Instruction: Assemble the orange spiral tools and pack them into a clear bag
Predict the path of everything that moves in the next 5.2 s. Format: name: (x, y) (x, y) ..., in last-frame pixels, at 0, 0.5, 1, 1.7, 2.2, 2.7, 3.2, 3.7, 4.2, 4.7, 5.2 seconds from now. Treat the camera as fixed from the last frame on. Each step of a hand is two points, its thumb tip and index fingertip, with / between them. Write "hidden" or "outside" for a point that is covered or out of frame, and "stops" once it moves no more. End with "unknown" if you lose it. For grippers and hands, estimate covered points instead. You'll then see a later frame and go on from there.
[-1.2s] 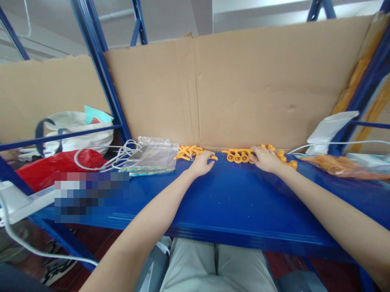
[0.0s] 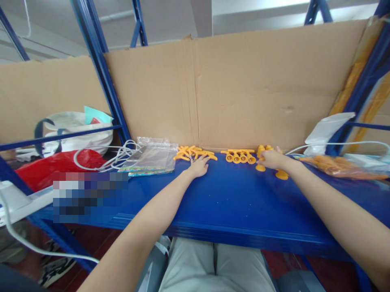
orange T-handle corkscrew: (211, 158) (210, 164) (216, 157) (204, 157) (212, 165) (214, 168) (214, 165) (215, 160) (217, 162) stops
orange bell-shaped plastic sleeve: (261, 166) (236, 166) (234, 166) (233, 166) (233, 166) (233, 165) (237, 163) (239, 158) (233, 161) stops
left hand: (207, 165)/(211, 160) (208, 163)/(209, 158) (209, 159)/(217, 151) (206, 149)/(206, 151) (210, 161)/(206, 154) (214, 170)/(209, 163) (208, 169)/(209, 165) (211, 164)/(212, 159) (214, 165)/(214, 159) stops
right hand: (257, 161)/(260, 162) (229, 172)/(235, 171) (228, 170)/(236, 171) (229, 170)/(235, 172) (228, 170)/(235, 171) (229, 170)/(234, 171) (238, 165)/(233, 159) (239, 160)/(237, 157) (236, 162)/(227, 157) unknown

